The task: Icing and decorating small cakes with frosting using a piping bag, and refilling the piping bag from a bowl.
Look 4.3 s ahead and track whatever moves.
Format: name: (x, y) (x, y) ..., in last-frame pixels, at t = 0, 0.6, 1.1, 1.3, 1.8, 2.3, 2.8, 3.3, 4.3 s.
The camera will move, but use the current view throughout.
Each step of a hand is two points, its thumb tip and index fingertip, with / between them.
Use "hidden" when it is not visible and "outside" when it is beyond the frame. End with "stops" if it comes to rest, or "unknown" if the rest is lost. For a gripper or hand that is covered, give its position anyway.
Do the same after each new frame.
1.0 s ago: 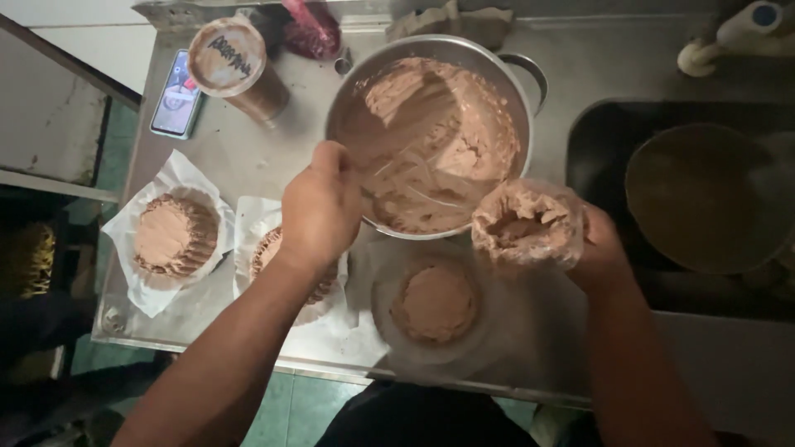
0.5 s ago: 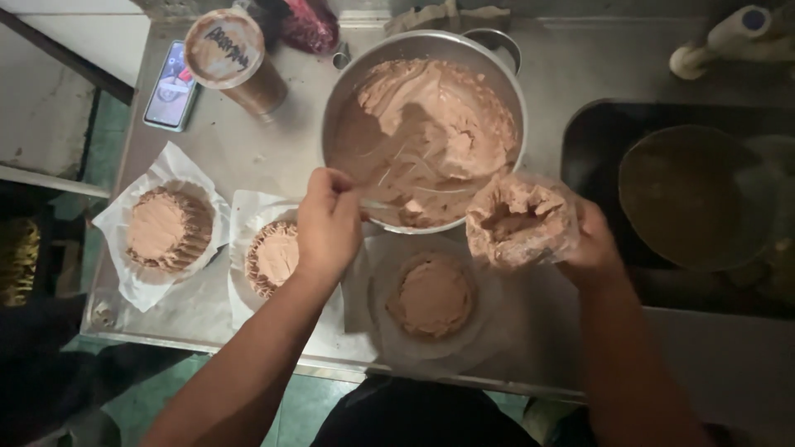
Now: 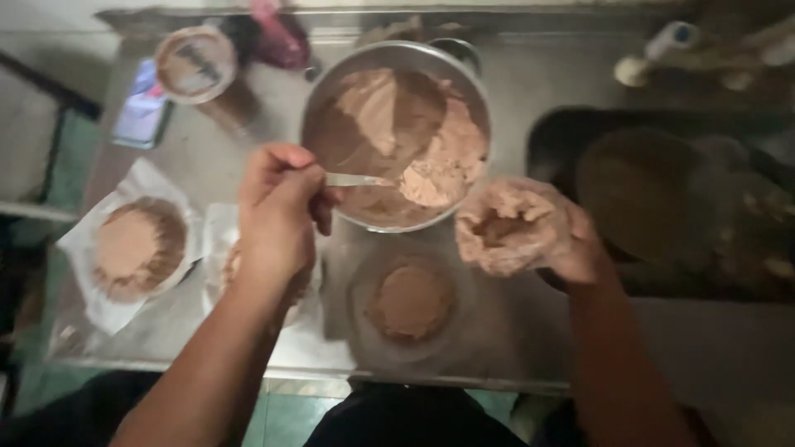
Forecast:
clear plastic piping bag of chocolate frosting: (512, 227) (535, 251) (531, 251) (522, 249) (517, 232) (519, 209) (527, 228) (515, 225) (525, 212)
metal spoon: (385, 183) (412, 195) (448, 213) (469, 223) (431, 205) (410, 195) (396, 188) (391, 188) (402, 140)
left hand: (319, 173)/(304, 161) (525, 281)/(535, 268) (529, 302)/(536, 289) (422, 226)/(441, 216) (537, 277)/(560, 236) (589, 297)/(596, 299) (347, 176)/(347, 153) (364, 182)/(362, 171) (359, 131)/(362, 115)
right hand: (532, 239)/(511, 204) (529, 260)/(525, 211) (518, 277)/(520, 219) (514, 276)/(517, 214) (504, 278)/(506, 209) (520, 251)/(507, 188) (522, 215)/(502, 221) (510, 204)/(487, 204) (544, 206)/(498, 200)

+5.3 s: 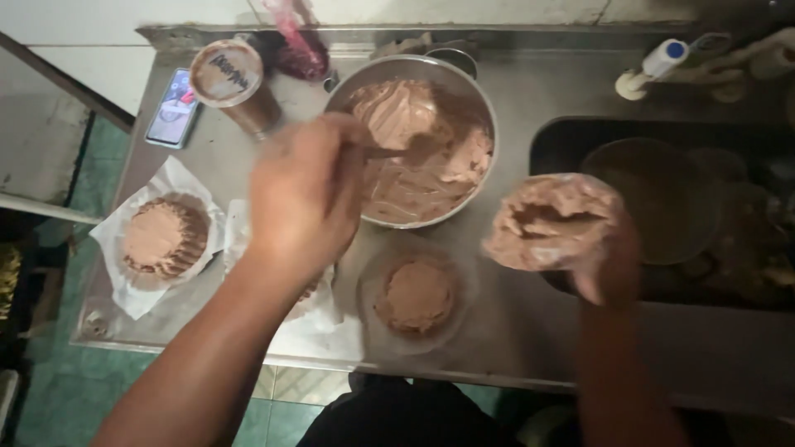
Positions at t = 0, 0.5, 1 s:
clear plastic piping bag of chocolate frosting: (553, 225) (560, 306) outside
left hand: (363, 163)/(365, 139) (370, 215)/(370, 206) outside
right hand: (593, 241)/(587, 201) (595, 277)/(602, 260) outside

